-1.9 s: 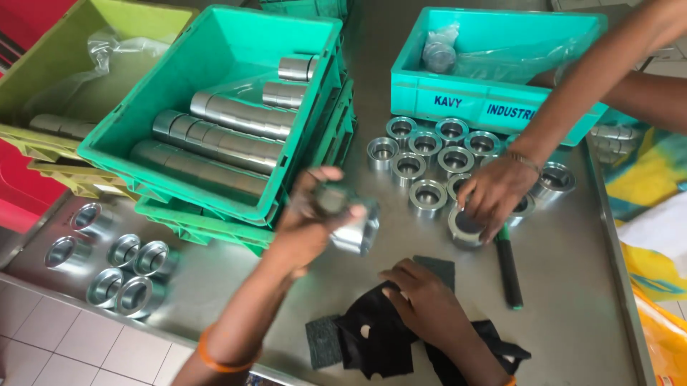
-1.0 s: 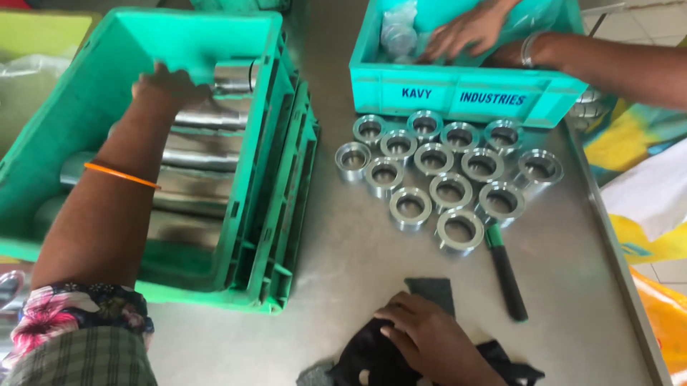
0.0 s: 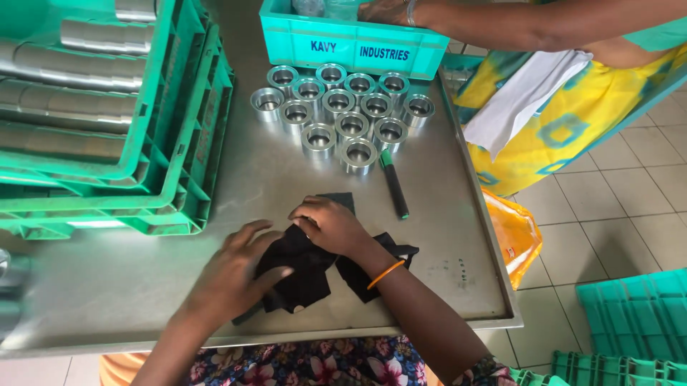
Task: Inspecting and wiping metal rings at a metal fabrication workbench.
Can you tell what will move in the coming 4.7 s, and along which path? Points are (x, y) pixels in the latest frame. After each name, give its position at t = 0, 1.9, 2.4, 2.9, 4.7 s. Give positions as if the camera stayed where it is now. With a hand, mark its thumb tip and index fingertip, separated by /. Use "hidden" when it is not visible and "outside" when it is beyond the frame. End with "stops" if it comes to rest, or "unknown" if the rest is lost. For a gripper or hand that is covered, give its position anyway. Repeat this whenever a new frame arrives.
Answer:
right hand: (298, 223)/(294, 219) (291, 216)/(286, 211) (289, 213)/(287, 210) (330, 207)/(326, 197) (262, 306)/(280, 287)

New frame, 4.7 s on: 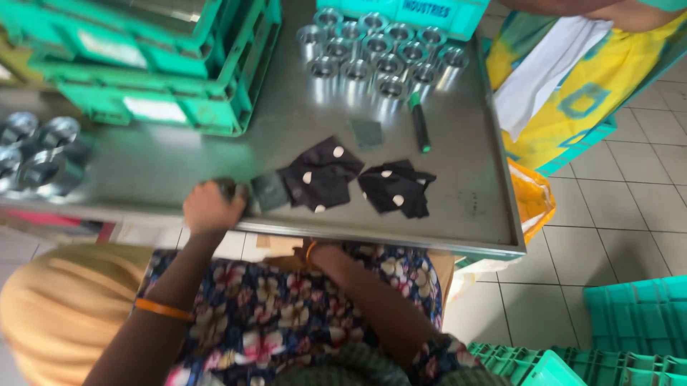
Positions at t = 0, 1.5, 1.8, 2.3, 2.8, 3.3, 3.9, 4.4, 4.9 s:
shiny metal ring: (227, 191) (353, 126) (354, 128) (352, 127) (351, 126) (353, 127) (346, 145) (352, 158) (352, 157)
dark green scouring pad: (366, 133) (366, 133) (366, 133) (366, 133) (366, 133) (366, 133) (367, 134) (368, 135) (355, 142)
left hand: (246, 190)/(234, 192) (347, 133)/(348, 127) (349, 142)/(352, 133) (348, 144)/(348, 133) (351, 142)/(350, 131) (350, 145)/(349, 129) (350, 156)/(351, 148) (353, 174)/(357, 166) (350, 171)/(358, 158)
right hand: (293, 246)/(308, 235) (364, 131)/(357, 125) (370, 128)/(357, 109) (349, 132)/(341, 116) (353, 127)/(348, 107) (351, 135)/(345, 117) (358, 147)/(344, 130) (379, 100)/(367, 109) (335, 111)/(332, 118)

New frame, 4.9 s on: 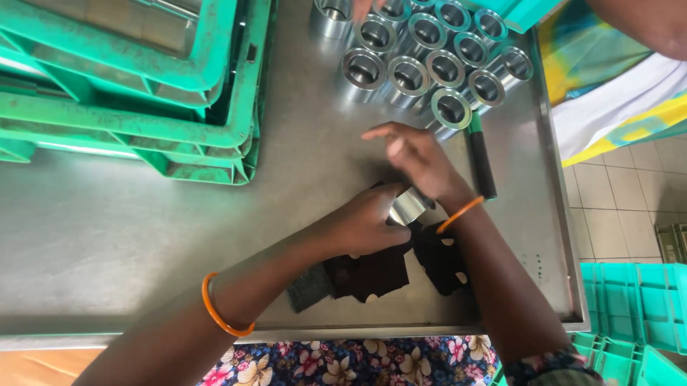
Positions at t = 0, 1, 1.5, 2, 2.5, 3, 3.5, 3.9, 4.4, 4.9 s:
shiny metal ring: (406, 207) (396, 207) (398, 205) (391, 211) (386, 215) (395, 191) (407, 162) (413, 169) (398, 162) (398, 170)
dark green scouring pad: (425, 196) (409, 174) (389, 172) (404, 178) (420, 184) (436, 191) stops
left hand: (406, 234)/(412, 207) (393, 233)/(394, 196) (407, 234)/(401, 205) (386, 240)/(397, 218) (381, 239)/(393, 221) (399, 224)/(403, 204) (408, 200)/(416, 178) (416, 208)/(421, 182) (386, 159)/(393, 159) (378, 144)/(392, 158)
right hand: (402, 141)/(378, 137) (405, 129)/(363, 141) (394, 128)/(367, 139) (390, 147)/(356, 149) (365, 165)/(345, 155) (402, 148)/(399, 135) (398, 167)/(383, 151) (401, 171)/(400, 140) (408, 162)/(404, 130) (428, 146)/(393, 148)

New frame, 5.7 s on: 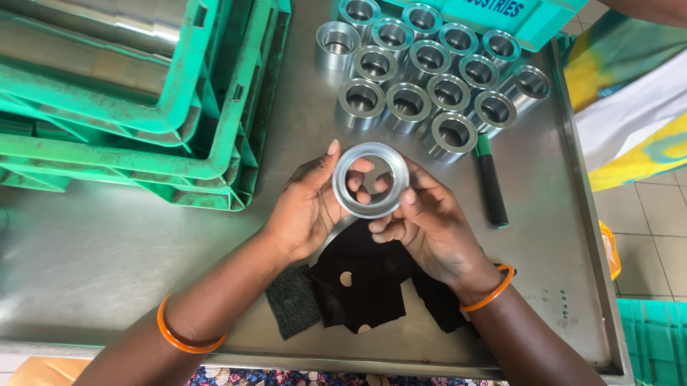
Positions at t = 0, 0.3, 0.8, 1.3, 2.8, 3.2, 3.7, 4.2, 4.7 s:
shiny metal ring: (370, 180) (373, 182) (345, 185) (339, 211) (395, 204) (401, 210) (404, 219) (403, 217) (401, 212)
left hand: (326, 146)/(365, 167) (332, 151)/(362, 177) (300, 149)/(357, 160) (330, 162)/(355, 144) (395, 248)/(403, 219) (398, 254)/(404, 223) (404, 269)/(408, 232) (401, 269)/(403, 230) (399, 262)/(404, 227)
right hand: (405, 194)/(381, 156) (418, 181)/(384, 182) (364, 235)/(361, 209) (332, 283)/(329, 243) (405, 198)/(390, 164) (404, 203)/(397, 162) (394, 217)/(395, 174) (394, 218)/(394, 176) (395, 216)/(391, 178)

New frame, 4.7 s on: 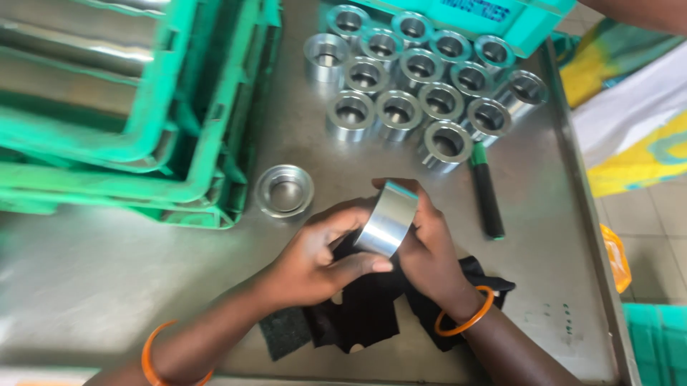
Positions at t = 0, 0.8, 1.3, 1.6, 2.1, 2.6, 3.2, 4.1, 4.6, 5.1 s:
shiny metal ring: (388, 219) outside hidden hidden hidden hidden hidden hidden hidden hidden
shiny metal ring: (284, 190) (284, 190) (284, 190) (284, 190) (323, 146) (350, 131) (370, 203) (361, 212) (362, 232) (369, 236)
dark green scouring pad: (419, 214) (419, 214) (419, 214) (419, 214) (419, 214) (419, 214) (419, 214) (419, 214) (378, 204) hidden
right hand: (382, 223)/(377, 184) (357, 228)/(359, 217) (413, 224)/(416, 216) (338, 211)/(344, 202) (341, 225)/(342, 218) (380, 186)/(373, 172) (367, 203)/(361, 173) (605, 266)/(591, 231) (354, 198)/(363, 183) (305, 201)/(297, 192)

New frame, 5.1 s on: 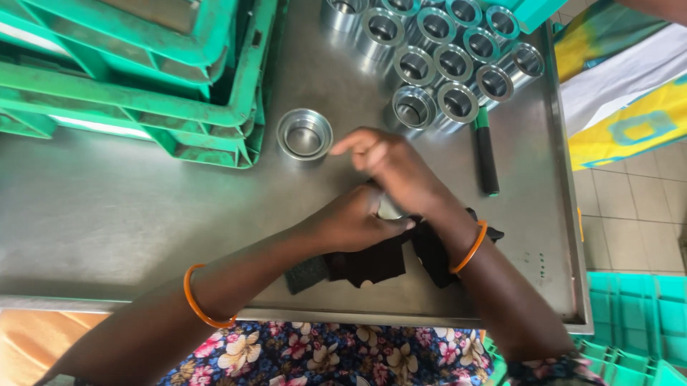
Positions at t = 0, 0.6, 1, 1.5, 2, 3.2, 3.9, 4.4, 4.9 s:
shiny metal ring: (391, 208) (389, 208) (388, 208) (386, 214) (383, 217) (425, 152) (415, 155) (373, 131) (393, 150)
left hand: (409, 230)/(405, 216) (395, 228)/(401, 213) (390, 232)/(396, 214) (388, 237)/(394, 221) (387, 235)/(395, 219) (405, 195)/(407, 169) (405, 197)/(405, 172) (322, 112)/(356, 123) (362, 143)/(377, 151)
right hand: (363, 160)/(335, 154) (330, 188)/(316, 154) (361, 146)/(338, 140) (353, 159)/(336, 150) (354, 160)/(339, 149) (401, 158)/(404, 121) (389, 165)/(380, 135) (387, 154)/(381, 112) (366, 179)/(377, 130)

